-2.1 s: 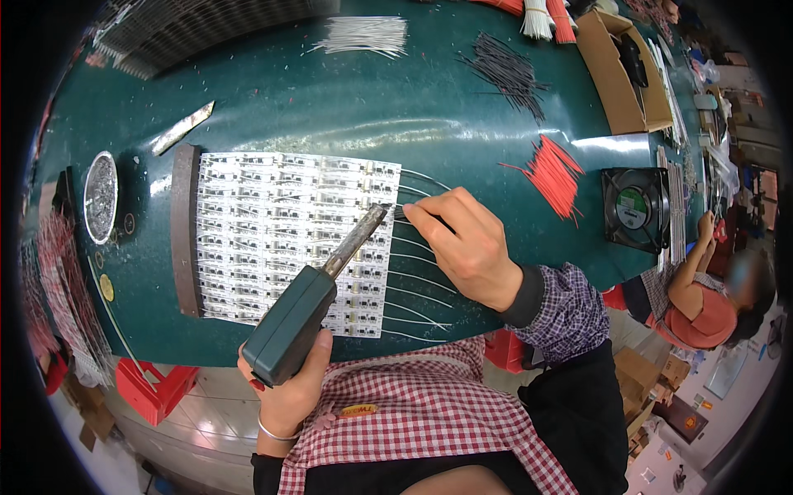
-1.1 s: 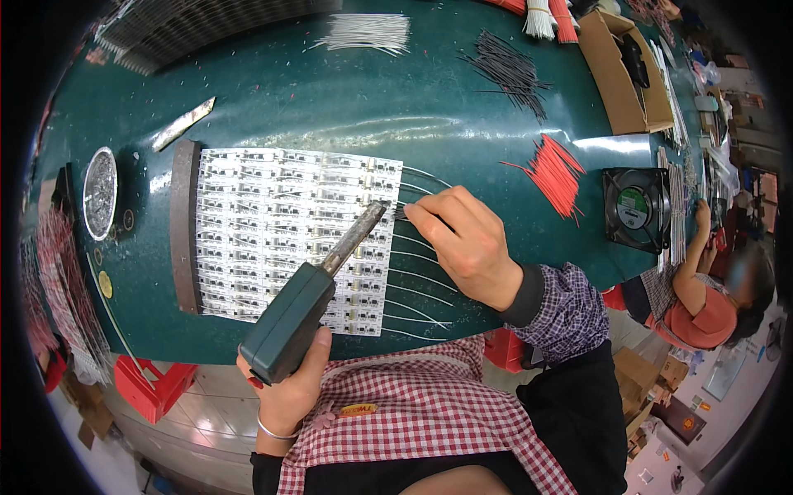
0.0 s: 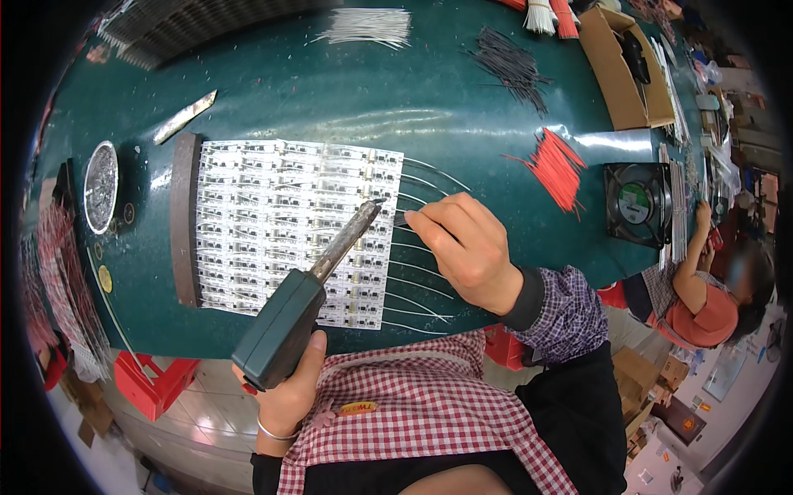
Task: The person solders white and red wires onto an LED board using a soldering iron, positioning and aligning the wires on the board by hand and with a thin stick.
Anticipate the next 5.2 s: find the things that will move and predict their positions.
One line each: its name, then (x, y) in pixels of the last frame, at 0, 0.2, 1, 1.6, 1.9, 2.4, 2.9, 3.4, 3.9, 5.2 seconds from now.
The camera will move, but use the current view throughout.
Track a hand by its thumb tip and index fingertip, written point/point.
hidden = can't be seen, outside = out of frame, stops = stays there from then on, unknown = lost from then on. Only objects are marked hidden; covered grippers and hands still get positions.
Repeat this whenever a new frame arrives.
dark green soldering gun: (295, 303) (300, 306) (301, 308) (298, 318) (306, 318) (296, 327) (301, 333) (306, 331) (300, 337) (300, 344)
small bunch of black wires: (401, 219) (399, 218) (398, 219) (398, 234) (397, 234) (398, 233) (395, 249) (394, 249) (395, 248) (392, 263)
left hand: (320, 335)/(301, 324) (322, 337)/(304, 324) (323, 341)/(307, 328) (318, 348)/(300, 332) (322, 350)/(305, 331) (318, 362)/(301, 340) (319, 364)/(301, 337) (323, 363)/(310, 348) (321, 364)/(304, 348) (319, 373)/(303, 352)
right hand: (427, 240)/(417, 215) (426, 241)/(415, 217) (422, 233)/(412, 218) (425, 253)/(415, 231) (423, 252)/(415, 232) (423, 251)/(415, 231) (420, 264)/(412, 248) (420, 265)/(412, 249) (424, 262)/(409, 247) (417, 279)/(409, 263)

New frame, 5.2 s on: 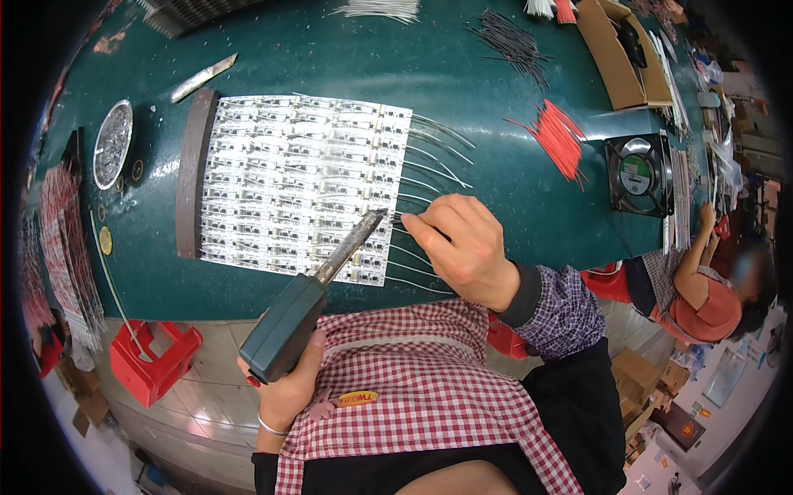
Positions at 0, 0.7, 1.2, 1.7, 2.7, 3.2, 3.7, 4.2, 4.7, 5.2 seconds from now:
dark green soldering gun: (299, 306) (295, 311) (293, 314) (304, 315) (296, 328) (308, 329) (299, 337) (302, 340) (311, 340) (293, 345)
small bunch of black wires: (398, 219) (398, 218) (399, 232) (395, 233) (393, 250) (393, 247) (393, 248) (392, 261) stops
left hand: (317, 337)/(301, 314) (317, 343)/(302, 324) (317, 348)/(299, 321) (320, 347)/(307, 332) (316, 359)/(298, 337) (321, 356)/(307, 339) (318, 362)/(303, 346) (318, 367)/(303, 349) (322, 366)/(313, 354) (313, 369)/(298, 356)
right hand: (422, 238)/(415, 219) (426, 234)/(412, 220) (423, 248)/(416, 231) (420, 249)/(410, 236) (417, 263)/(406, 253) (420, 262)/(407, 253) (419, 261)/(407, 252) (417, 269)/(407, 266) stops

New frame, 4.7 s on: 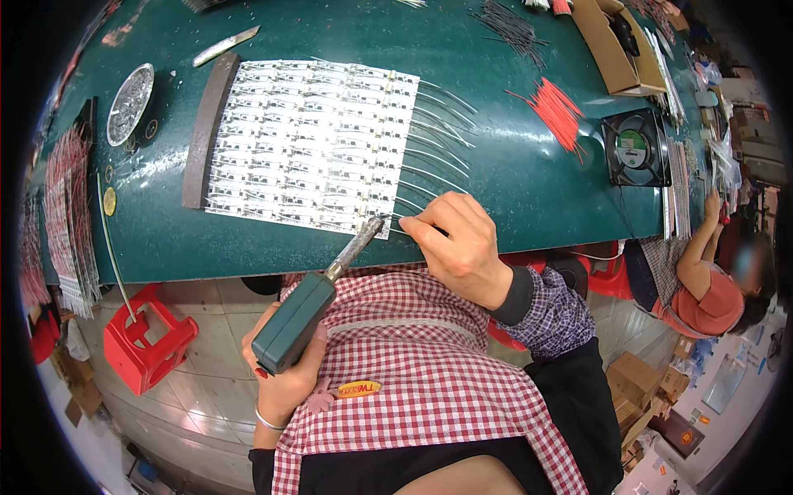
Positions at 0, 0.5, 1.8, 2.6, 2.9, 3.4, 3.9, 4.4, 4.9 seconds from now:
dark green soldering gun: (309, 301) (290, 308) (278, 304) (95, 198) (177, 207) (195, 201) (202, 198) (202, 196) (241, 166)
small bunch of red wires: hidden hidden hidden hidden (549, 105) (547, 111) (515, 99) (515, 93) (515, 88)
left hand: (318, 329)/(310, 315) (309, 336)/(295, 321) (305, 335)/(289, 316) (126, 213)/(112, 204) (205, 232)/(181, 206) (228, 233)/(202, 204) (237, 229)/(209, 197) (235, 230)/(198, 194) (270, 208)/(249, 167)
right hand: (422, 231)/(410, 224) (421, 230)/(411, 223) (415, 237)/(410, 233) (540, 141)/(553, 117) (546, 127)/(556, 115) (551, 121)/(555, 119) (535, 106)/(532, 95) (502, 109)/(506, 106) (538, 100)/(538, 99)

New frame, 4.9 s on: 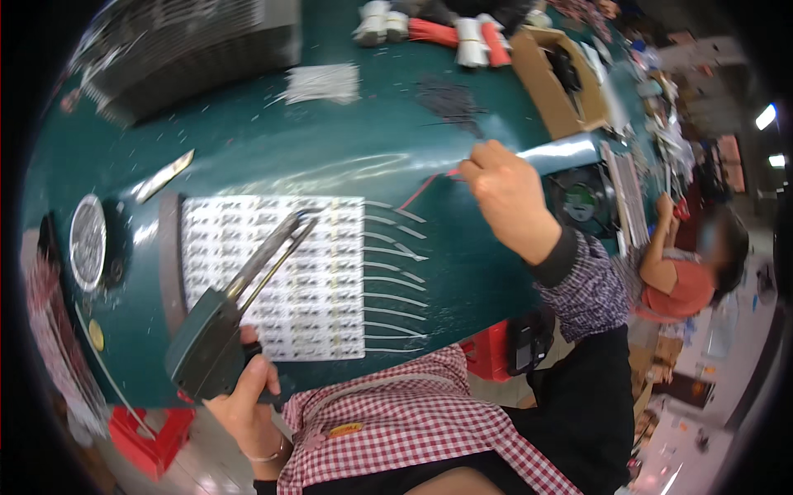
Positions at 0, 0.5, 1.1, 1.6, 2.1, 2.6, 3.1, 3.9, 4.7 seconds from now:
dark green soldering gun: (219, 324) (205, 303) (222, 320) (257, 313) (288, 304) (290, 304) (279, 311) (244, 300) (289, 323)
small bunch of red wires: (455, 174) (463, 180) (414, 197) (367, 215) (363, 218) (364, 218) (364, 216) (365, 217) (363, 235)
left hand: (259, 361)/(225, 320) (253, 344)/(234, 315) (262, 360)/(219, 316) (281, 348)/(247, 316) (314, 335)/(295, 327) (310, 338)/(293, 328) (298, 348)/(272, 322) (288, 348)/(248, 302) (315, 361)/(294, 339)
right hand: (479, 182)/(479, 182) (474, 194)/(469, 179) (413, 212)/(419, 203) (394, 222)/(377, 208) (392, 233)/(375, 213) (392, 234)/(377, 212) (393, 230)/(376, 210) (393, 229)/(377, 209) (390, 248)/(377, 226)

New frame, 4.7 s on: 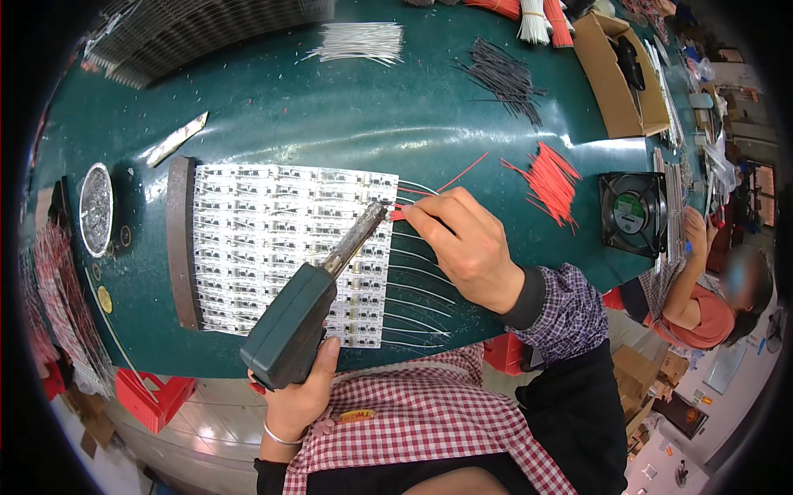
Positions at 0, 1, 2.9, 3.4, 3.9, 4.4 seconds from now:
dark green soldering gun: (305, 301) (292, 311) (312, 330) (298, 342) (309, 343) (311, 345)
small bunch of red wires: (398, 215) (401, 221) (395, 246) (395, 245) (394, 260) (391, 259)
left hand: (328, 344)/(309, 319) (324, 352)/(300, 320) (330, 369)/(316, 344) (326, 376)/(305, 346) (331, 380)/(314, 351) (331, 382)/(320, 361)
right hand: (426, 234)/(415, 208) (430, 235)/(419, 212) (422, 265)/(410, 241) (424, 260)/(410, 240) (420, 276)/(407, 256) (422, 277)/(404, 257)

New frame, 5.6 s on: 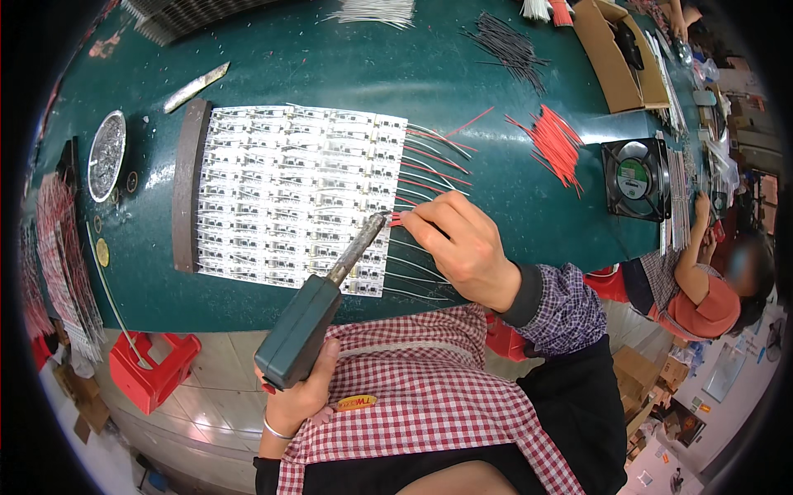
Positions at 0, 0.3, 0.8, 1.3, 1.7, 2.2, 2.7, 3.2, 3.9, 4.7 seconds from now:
dark green soldering gun: (312, 309) (299, 317) (303, 312) (314, 305) (298, 317) (304, 322) (310, 319) (299, 329) (312, 329) (300, 340)
small bunch of red wires: (398, 219) (398, 218) (398, 219) (397, 218) (398, 218) (396, 235) (393, 233) (396, 241) (391, 248) (395, 259)
left hand: (329, 353)/(316, 325) (326, 351)/(318, 333) (324, 350)/(308, 318) (336, 343)/(326, 330) (326, 354)/(308, 320) (329, 358)/(321, 342) (330, 355)/(320, 341) (324, 362)/(318, 349) (332, 365)/(324, 354) (324, 373)/(317, 361)
right hand: (422, 239)/(412, 216) (425, 236)/(411, 214) (425, 234)/(412, 214) (425, 235)/(410, 216) (424, 238)/(413, 215) (425, 255)/(408, 232) (420, 252)/(408, 233) (421, 258)/(411, 236) (419, 265)/(404, 246) (423, 265)/(408, 257)

